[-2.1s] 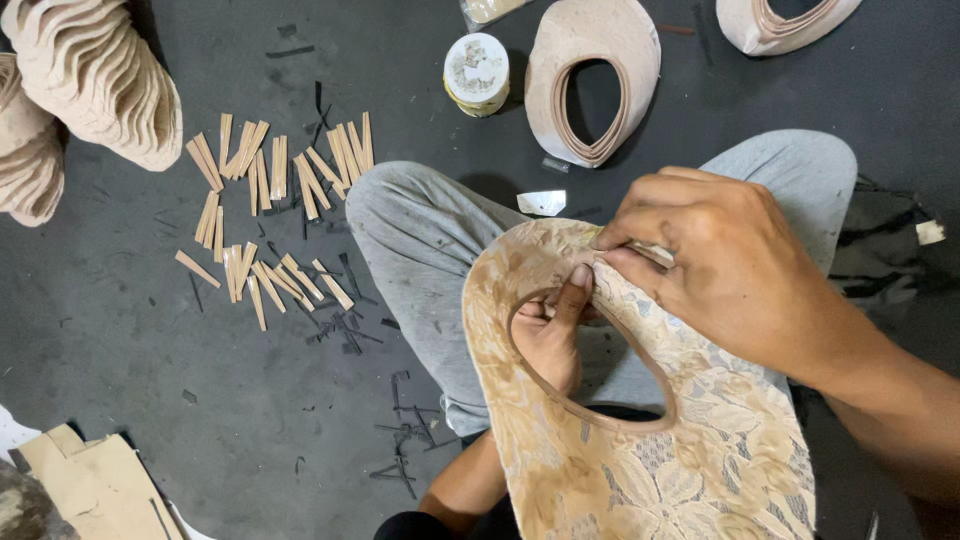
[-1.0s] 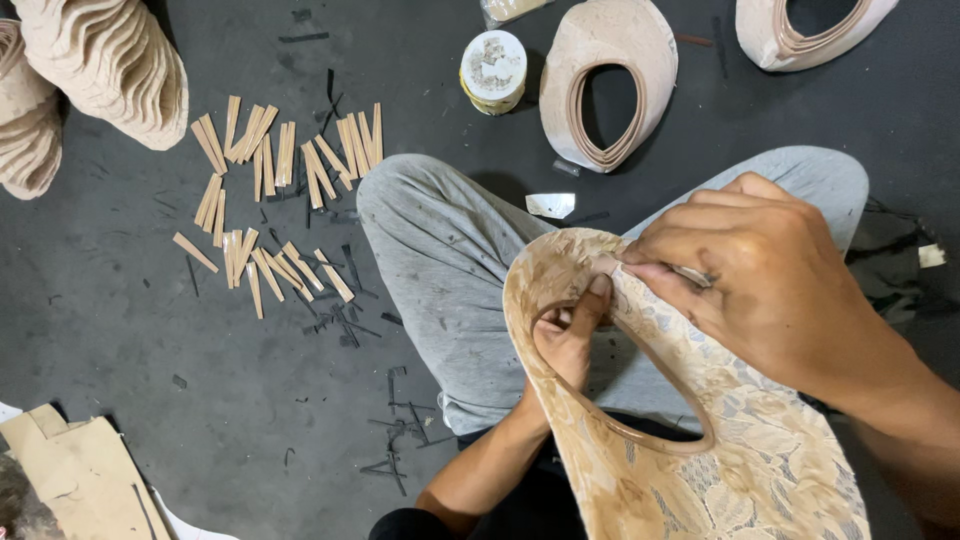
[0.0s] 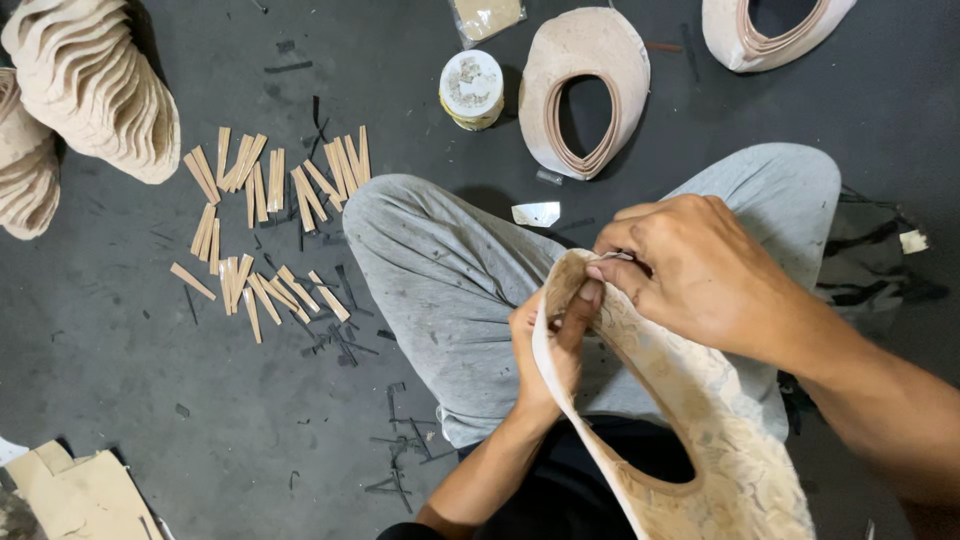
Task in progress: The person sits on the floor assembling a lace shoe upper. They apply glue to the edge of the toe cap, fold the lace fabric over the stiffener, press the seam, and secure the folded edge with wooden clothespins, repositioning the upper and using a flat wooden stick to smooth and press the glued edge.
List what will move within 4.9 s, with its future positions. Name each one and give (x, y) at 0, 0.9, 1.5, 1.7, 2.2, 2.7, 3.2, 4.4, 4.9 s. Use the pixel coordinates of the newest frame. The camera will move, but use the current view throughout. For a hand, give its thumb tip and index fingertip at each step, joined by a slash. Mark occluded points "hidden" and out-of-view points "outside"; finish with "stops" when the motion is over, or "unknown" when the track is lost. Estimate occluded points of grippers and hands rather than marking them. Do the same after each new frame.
beige lace shoe upper: (682, 413) (649, 361) (590, 347) (621, 360) (632, 198) (659, 219) (663, 220) (706, 356) (738, 363)
left hand: (595, 285)/(598, 271) (574, 269)/(578, 250) (585, 239)/(573, 230) (587, 226)/(587, 209) (606, 253)/(607, 220) (593, 248)/(602, 250) (598, 254)/(600, 261) (566, 233)/(579, 218) (581, 218)/(584, 207)
right hand: (608, 269)/(599, 256) (607, 254)/(605, 239) (605, 245)/(605, 215) (626, 232)/(620, 194) (749, 189)/(683, 190) (677, 249)/(649, 224) (655, 264)/(633, 243) (696, 242)/(675, 225) (618, 247)/(594, 237)

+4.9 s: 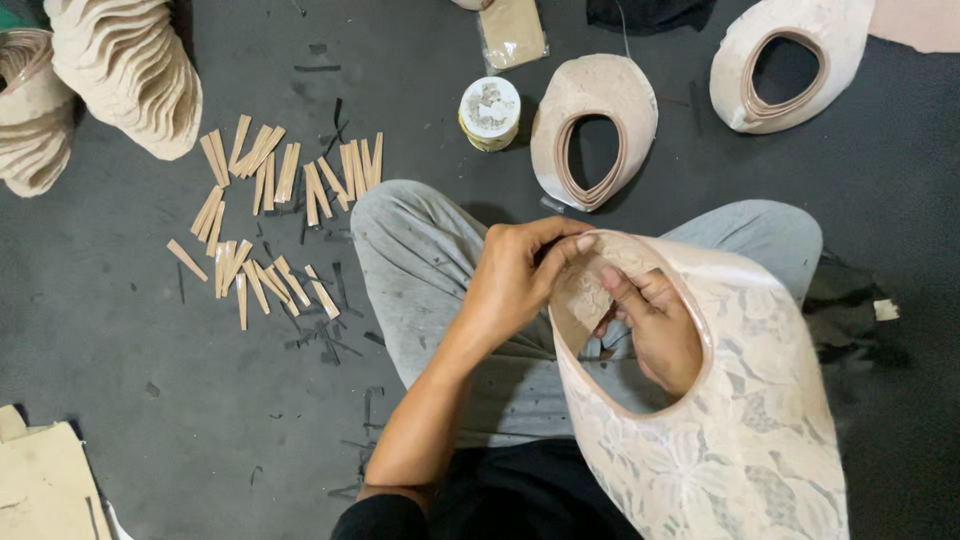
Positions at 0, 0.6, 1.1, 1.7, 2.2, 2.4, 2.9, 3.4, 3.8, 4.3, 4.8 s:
beige lace shoe upper: (713, 382) (639, 381) (632, 385) (639, 275) (777, 70) outside (776, 40) (784, 53) stops
tapered tan strip: (322, 294) (322, 294) (322, 294) (322, 294) (322, 294) (322, 294) (322, 294) (312, 292) (298, 289) (571, 260) (612, 188)
left hand: (582, 239)/(586, 229) (576, 264)/(586, 241) (577, 273)/(597, 251) (590, 264)/(613, 263) (434, 192)/(437, 159) (385, 210)/(375, 180) (347, 223)/(345, 206) (327, 303)/(314, 313) (325, 309)/(308, 297) (555, 287)/(551, 255) (557, 214)/(558, 202)
right hand: (612, 273)/(591, 262) (616, 270)/(604, 249) (624, 299)/(611, 262) (715, 336)/(738, 175) (838, 135)/(880, 113) (766, 84)/(788, 82) (730, 109)/(746, 86) (595, 251)/(599, 240) (535, 279)/(527, 259) (580, 265)/(574, 255) (617, 199)/(613, 194)

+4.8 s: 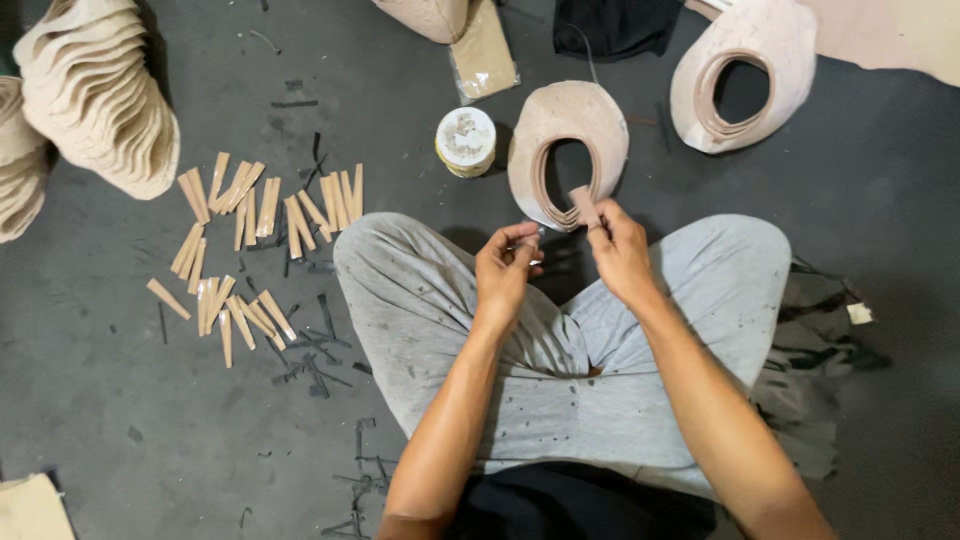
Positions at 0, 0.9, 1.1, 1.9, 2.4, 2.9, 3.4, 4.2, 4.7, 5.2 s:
beige lace shoe upper: (569, 154) (578, 151) (577, 155) (571, 196) (526, 268) (534, 283) stops
tapered tan strip: (588, 210) (613, 171) (593, 187) (671, 211) (688, 228) (672, 235) (658, 222) (639, 233) (637, 239) (637, 243)
left hand: (536, 239)/(537, 227) (520, 245)/(514, 218) (545, 245)/(509, 210) (560, 273)/(546, 226) (521, 287)/(518, 253) (555, 309)/(551, 288) (561, 308)/(555, 285) (557, 309)/(554, 287) (559, 308)/(555, 292) (566, 308)/(560, 287)
right hand: (593, 222)/(589, 217) (595, 185)/(604, 177) (576, 201)/(582, 190) (624, 231)/(633, 215) (681, 235)/(676, 223) (645, 263)/(646, 233) (625, 254)/(630, 222) (609, 264)/(610, 233) stops

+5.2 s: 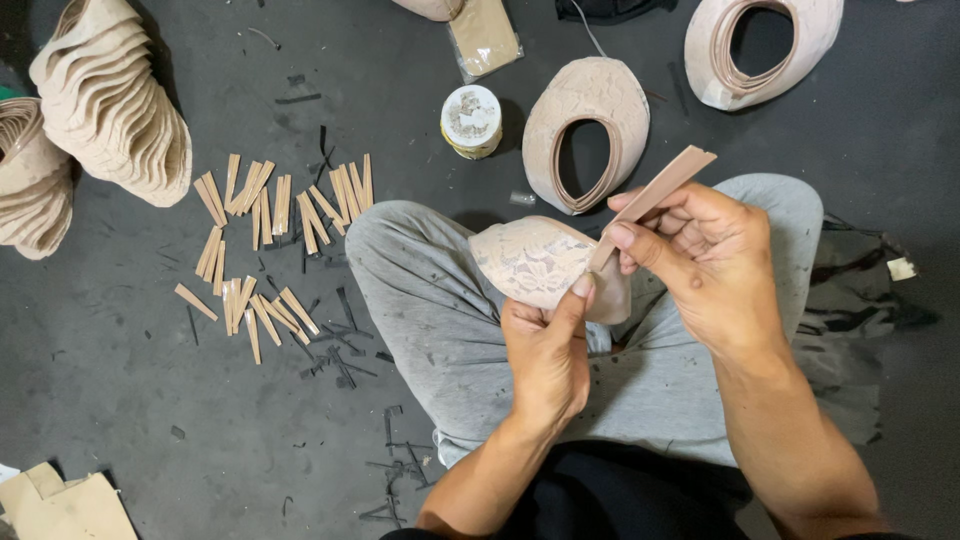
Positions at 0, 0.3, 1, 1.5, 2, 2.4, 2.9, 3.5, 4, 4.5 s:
beige lace shoe upper: (547, 267) (545, 269) (533, 258) (533, 252) (533, 248) (530, 243) (539, 244) (595, 202) (746, 147) (626, 433)
tapered tan strip: (651, 207) (648, 211) (652, 209) (646, 208) (602, 202) (611, 200) (610, 266) (596, 259) (627, 234) (615, 326)
left hand: (580, 282)/(573, 261) (590, 279)/(571, 256) (589, 279)/(572, 259) (596, 293)/(574, 263) (581, 274)/(559, 249) (588, 282)/(573, 258) (598, 287)/(586, 265) (586, 289)/(578, 246) (566, 275)/(575, 235) (568, 334)/(581, 319)
right hand: (617, 235)/(619, 202) (617, 238)/(616, 206) (619, 247)/(618, 214) (621, 244)/(621, 221) (655, 190)/(669, 156) (614, 272)/(620, 238) (618, 279)/(627, 260) (704, 222)/(670, 174) (739, 270)/(733, 267) (659, 369)/(655, 287)

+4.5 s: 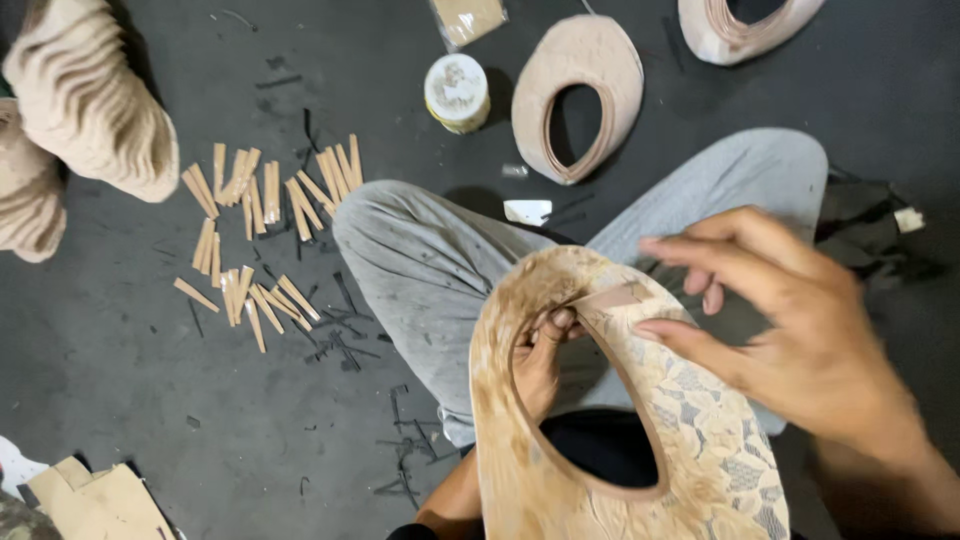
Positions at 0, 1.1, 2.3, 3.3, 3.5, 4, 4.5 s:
beige lace shoe upper: (622, 405) (633, 431) (627, 415) (623, 412) (629, 414) (605, 416) (627, 417)
tapered tan strip: (609, 299) (590, 307) (574, 285) (579, 277) (583, 275) (575, 278) (585, 275)
left hand: (561, 309)/(575, 293) (562, 327)/(566, 311) (566, 302)/(572, 301) (565, 290)/(566, 279) (566, 288)/(573, 280) (563, 294)/(577, 295) (575, 292)/(586, 286)
right hand: (650, 342)/(644, 258) (604, 321)/(607, 303) (581, 286)/(579, 263) (581, 292)/(576, 264) (584, 293)/(578, 260) (583, 291)/(552, 205) (576, 280)/(576, 254)

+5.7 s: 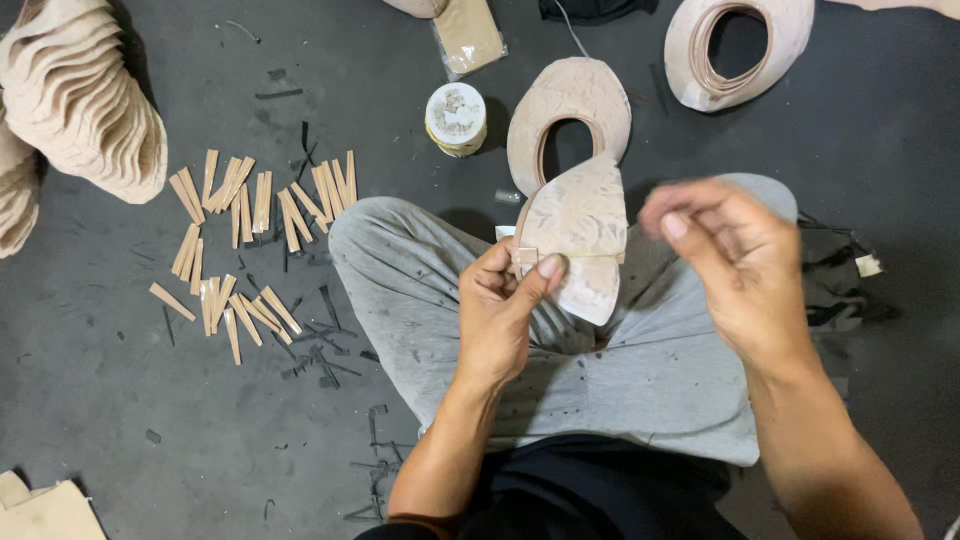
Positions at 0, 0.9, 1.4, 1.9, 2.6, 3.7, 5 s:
beige lace shoe upper: (574, 235) (621, 250) (593, 306) (556, 302) (547, 289) (594, 382) (581, 391)
tapered tan strip: (525, 260) hidden hidden hidden hidden (574, 264) (577, 278)
left hand: (553, 263)/(555, 240) (545, 265)/(547, 234) (539, 347)/(539, 325) (495, 323)/(471, 280) (515, 332)/(507, 332) (536, 281)/(527, 257) (535, 295)/(539, 278)
right hand: (664, 221)/(656, 195) (630, 258)/(616, 255) (552, 336)/(555, 348) (566, 291)/(559, 305) (590, 256)/(569, 260) (588, 285)/(592, 247) (581, 290)/(579, 261)

